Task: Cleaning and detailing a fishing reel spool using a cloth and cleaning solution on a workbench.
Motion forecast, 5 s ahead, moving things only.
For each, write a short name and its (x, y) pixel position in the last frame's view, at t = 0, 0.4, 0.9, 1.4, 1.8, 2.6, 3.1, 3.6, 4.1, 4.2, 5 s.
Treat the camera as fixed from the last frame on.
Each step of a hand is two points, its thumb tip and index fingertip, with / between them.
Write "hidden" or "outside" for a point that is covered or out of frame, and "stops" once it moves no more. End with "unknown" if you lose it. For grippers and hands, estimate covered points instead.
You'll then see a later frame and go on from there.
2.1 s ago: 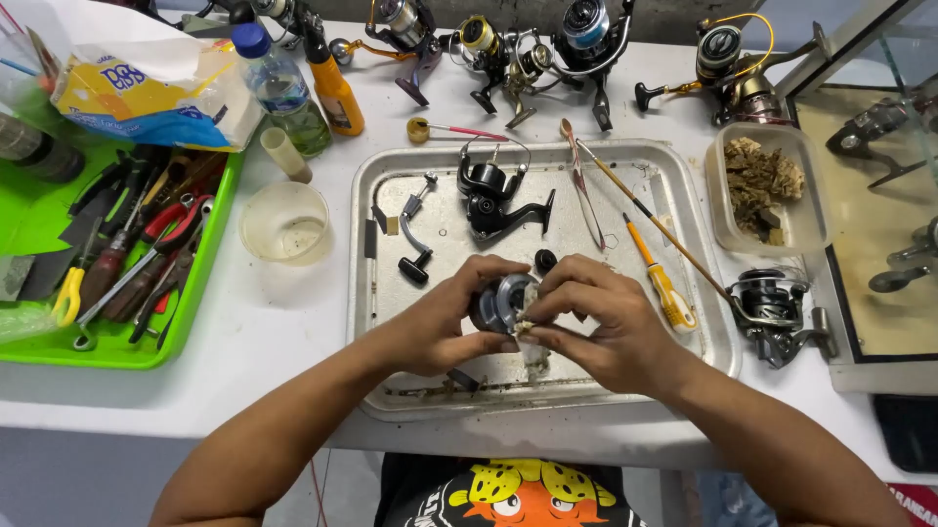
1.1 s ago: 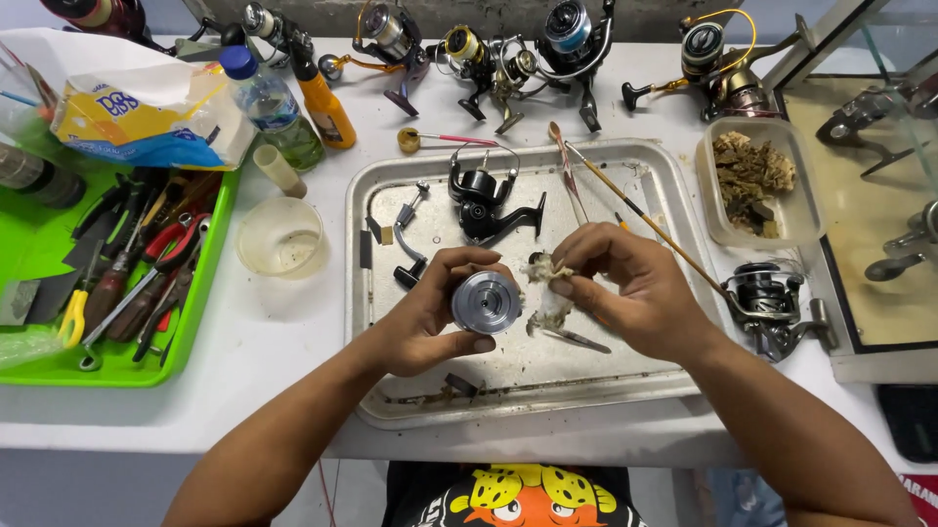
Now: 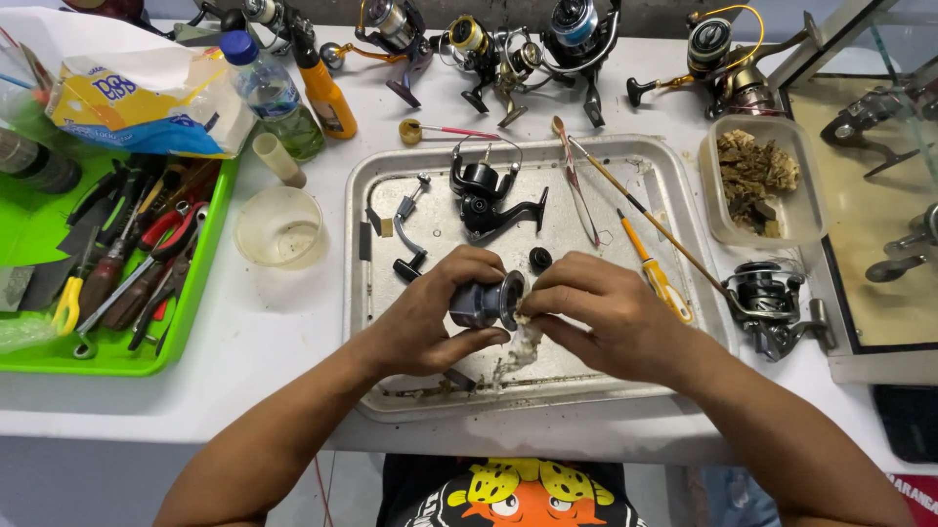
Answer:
silver reel spool: (488, 303) (490, 311) (481, 320) (492, 304) (477, 304) (464, 309) (484, 322) (431, 219) (431, 248) (428, 254) (437, 236)
dirty white cloth: (520, 343) (526, 347) (519, 310) (518, 348) (510, 349) (532, 358) (519, 306) (556, 325) (518, 353) stops
left hand: (506, 337)/(501, 278) (491, 343)/(500, 289) (482, 316)/(502, 309) (502, 332)/(507, 294) (487, 327)/(488, 281) (454, 269)/(491, 271) (475, 288)/(503, 288) (430, 246)/(428, 181) (452, 265)/(439, 210) (445, 264)/(440, 219) (455, 244)/(449, 202)
right hand: (529, 311)/(522, 311) (529, 322)/(521, 321) (524, 323)/(523, 334) (528, 317)/(523, 316) (514, 322)/(503, 317) (543, 326)/(528, 324) (516, 324)/(516, 315) (542, 316)/(535, 304) (530, 293)/(542, 299) (536, 257)/(561, 274) (533, 239)/(538, 273)

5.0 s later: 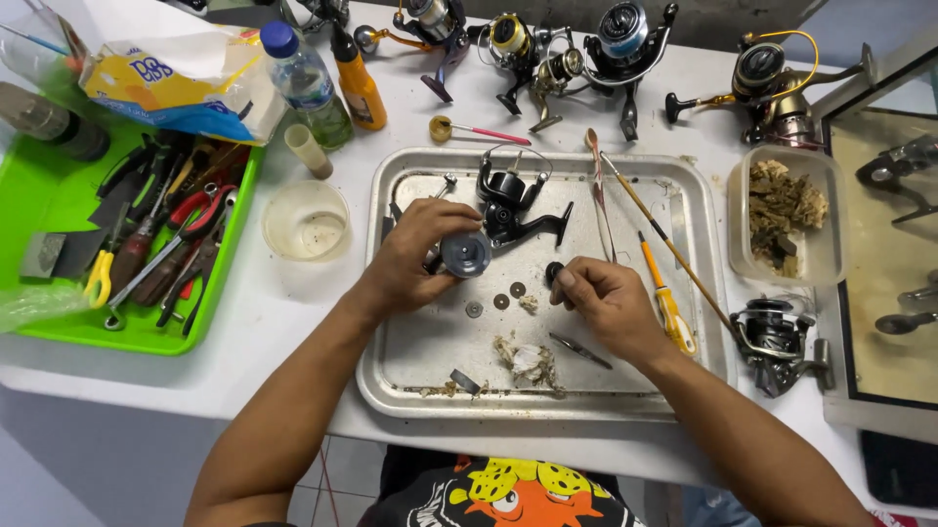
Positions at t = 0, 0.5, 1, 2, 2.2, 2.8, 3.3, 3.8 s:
silver reel spool: (463, 255) (473, 265) (513, 312) (508, 320) (510, 318) (520, 322) (527, 327) (536, 327)
left hand: (479, 263)/(479, 225) (478, 285)/(483, 230) (492, 290)/(526, 275) (497, 313)/(508, 299) (499, 324)/(509, 300) (513, 346)/(519, 327) (516, 359)/(517, 315) (523, 363)/(536, 346)
right hand: (556, 267)/(557, 299) (555, 274)/(548, 287) (539, 314)/(535, 308) (541, 310)/(532, 330) (517, 329)/(521, 363) (523, 343)/(523, 289) (523, 354)/(529, 285) (544, 346)/(525, 306)

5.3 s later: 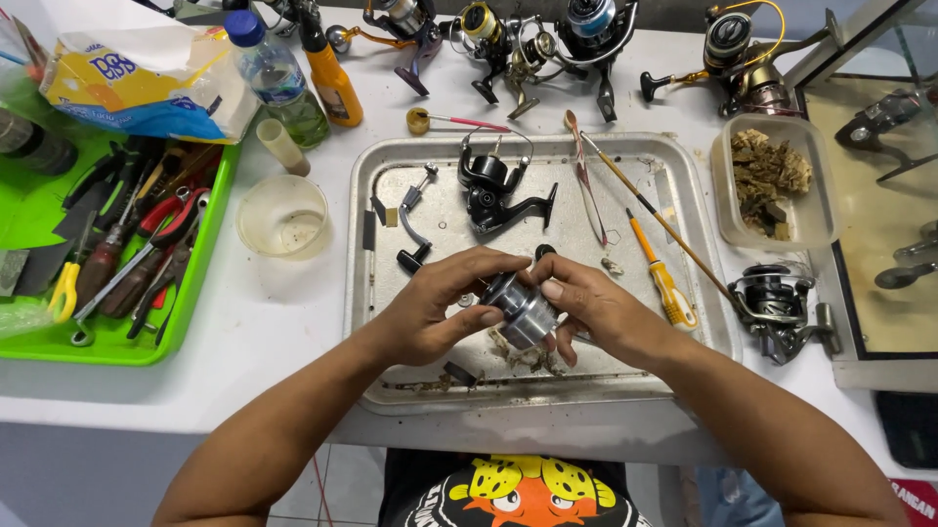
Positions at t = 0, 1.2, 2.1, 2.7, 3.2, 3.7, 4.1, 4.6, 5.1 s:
silver reel spool: (520, 310) (504, 316) (485, 273) (486, 271) (503, 297) (497, 303) (482, 292) (486, 285) (487, 275)
dirty white cloth: (522, 354) (522, 354) (522, 354) (542, 309) (532, 329) (535, 324) (535, 347) (560, 337) (585, 326)
left hand: (498, 312)/(524, 262) (508, 292)/(525, 264) (480, 306)/(503, 237) (480, 301)/(500, 236) (509, 336)/(530, 270) (485, 328)/(514, 268) (453, 307)/(506, 238) (485, 333)/(507, 246) (495, 322)/(498, 238)
right hand: (545, 285)/(519, 292) (519, 326)/(509, 327) (531, 305)/(522, 289) (552, 303)/(550, 293) (520, 326)/(521, 287) (531, 312)/(520, 294) (536, 339)/(521, 324) (558, 332)/(547, 331) (581, 278)/(588, 247)

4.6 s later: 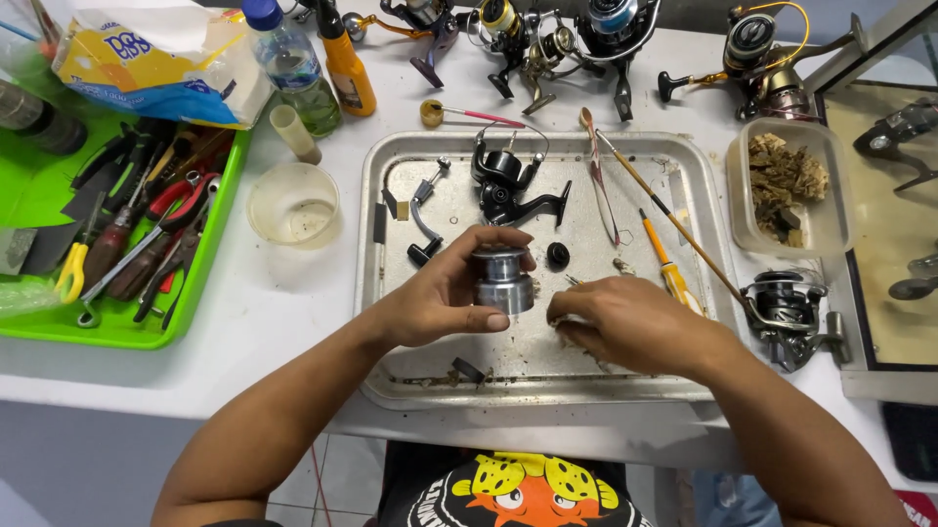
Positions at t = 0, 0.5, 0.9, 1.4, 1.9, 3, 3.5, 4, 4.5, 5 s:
silver reel spool: (504, 281) (505, 271) (524, 277) (598, 228) (600, 235) (589, 255) (589, 255) (589, 255) hidden hidden
dirty white cloth: (575, 337) (600, 325) (621, 315) (649, 302) stops
clear plastic cup: (295, 206) (295, 206) (295, 206) (295, 206) (297, 208) (416, 334) stops
plastic bottle of yellow-green solution: (296, 70) (296, 70) (296, 70) (296, 70) (296, 70) (296, 70) (305, 77) (354, 62) (554, 335) (564, 281)
blue bottle cap: (262, 12) (262, 12) (262, 12) (262, 12) (262, 12) (262, 12) (327, 76) (416, 166) (549, 298) (548, 233)
left hand: (502, 330)/(526, 243) (511, 319)/(516, 234) (528, 316)/(522, 234) (360, 195)/(355, 180) (335, 231)/(289, 159) (421, 249)/(404, 164) (297, 11)/outside (407, 7)/(313, 25) (563, 326)/(581, 282) (589, 247)/(548, 208)
right hand: (570, 331)/(559, 330) (597, 278)/(605, 247) (550, 292)/(545, 268) (622, 236)/(620, 215) (629, 248)/(624, 223) (625, 271)/(632, 215) (618, 258)/(623, 209) (575, 242)/(581, 177) (545, 378)/(518, 303) (519, 297)/(553, 264)

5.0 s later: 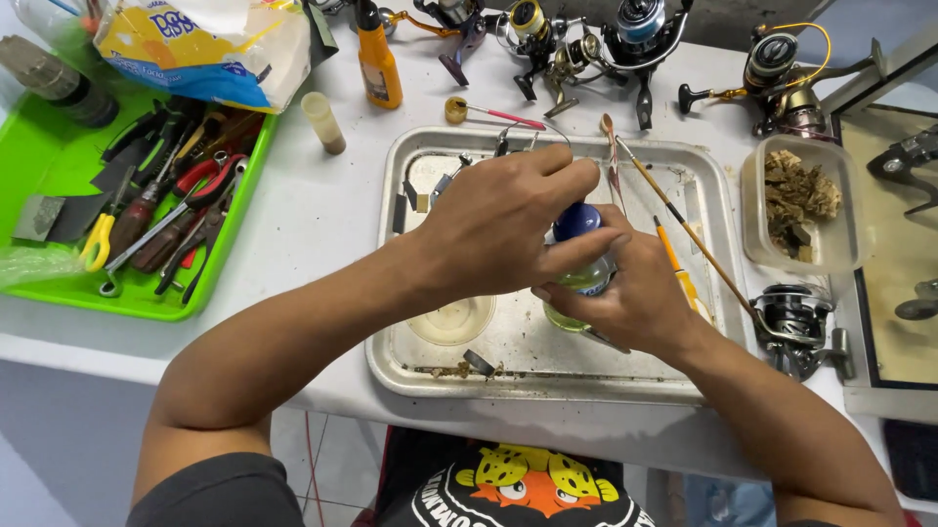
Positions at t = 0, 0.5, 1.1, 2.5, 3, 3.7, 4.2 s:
plastic bottle of yellow-green solution: (580, 278) (575, 296) (553, 287) (552, 284) (554, 285) (533, 293) (538, 263)
blue bottle cap: (577, 224) (572, 242) (526, 209) (462, 244) (464, 243) (483, 238) (502, 233)
left hand: (614, 241)/(576, 202) (583, 269)/(590, 236) (567, 206)/(517, 207) (464, 215)/(476, 248) (466, 216)/(476, 250) (467, 216)/(474, 227) (511, 252)/(511, 206)
right hand: (537, 290)/(572, 260) (543, 316)/(561, 260) (524, 312)/(539, 248) (538, 307)/(514, 261) (543, 308)/(517, 261) (522, 316)/(506, 254) (505, 296)/(517, 215)

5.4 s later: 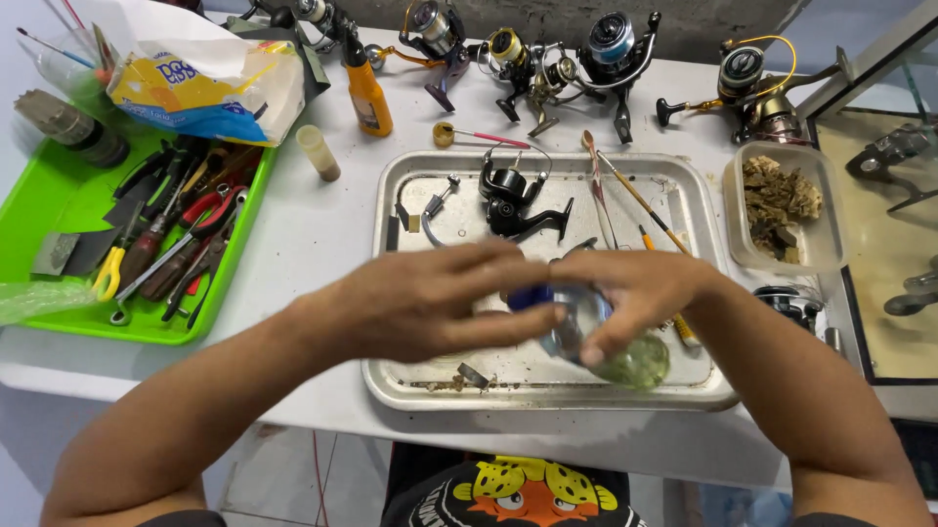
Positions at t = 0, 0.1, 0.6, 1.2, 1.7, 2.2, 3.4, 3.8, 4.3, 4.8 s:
dirty white cloth: (645, 305) (645, 305) (645, 305) (645, 305) (645, 305) (645, 305) (615, 332) (593, 334) (589, 322) (567, 303)
plastic bottle of yellow-green solution: (594, 334) (565, 262) (415, 50) (351, 100) (350, 125) stops
blue bottle cap: (531, 296) (529, 199) (431, 119) (349, 52) (334, 75) stops
left hand: (513, 328)/(542, 312) (488, 286)/(496, 204) (325, 146)/(327, 138) (230, 119)/(256, 125) (229, 109)/(242, 130) (221, 97)/(213, 102) (597, 327)/(607, 300) (583, 320)/(591, 295) (571, 317)/(565, 284) (458, 387)/(470, 250)
right hand: (593, 356)/(541, 338) (552, 277)/(513, 234) (391, 35)/outside (327, 116)/(346, 60) (327, 143)/(352, 61) (587, 167)/(577, 170) (627, 329)/(619, 315) (596, 326)/(604, 317) (571, 325)/(572, 296) (574, 303)/(554, 286)

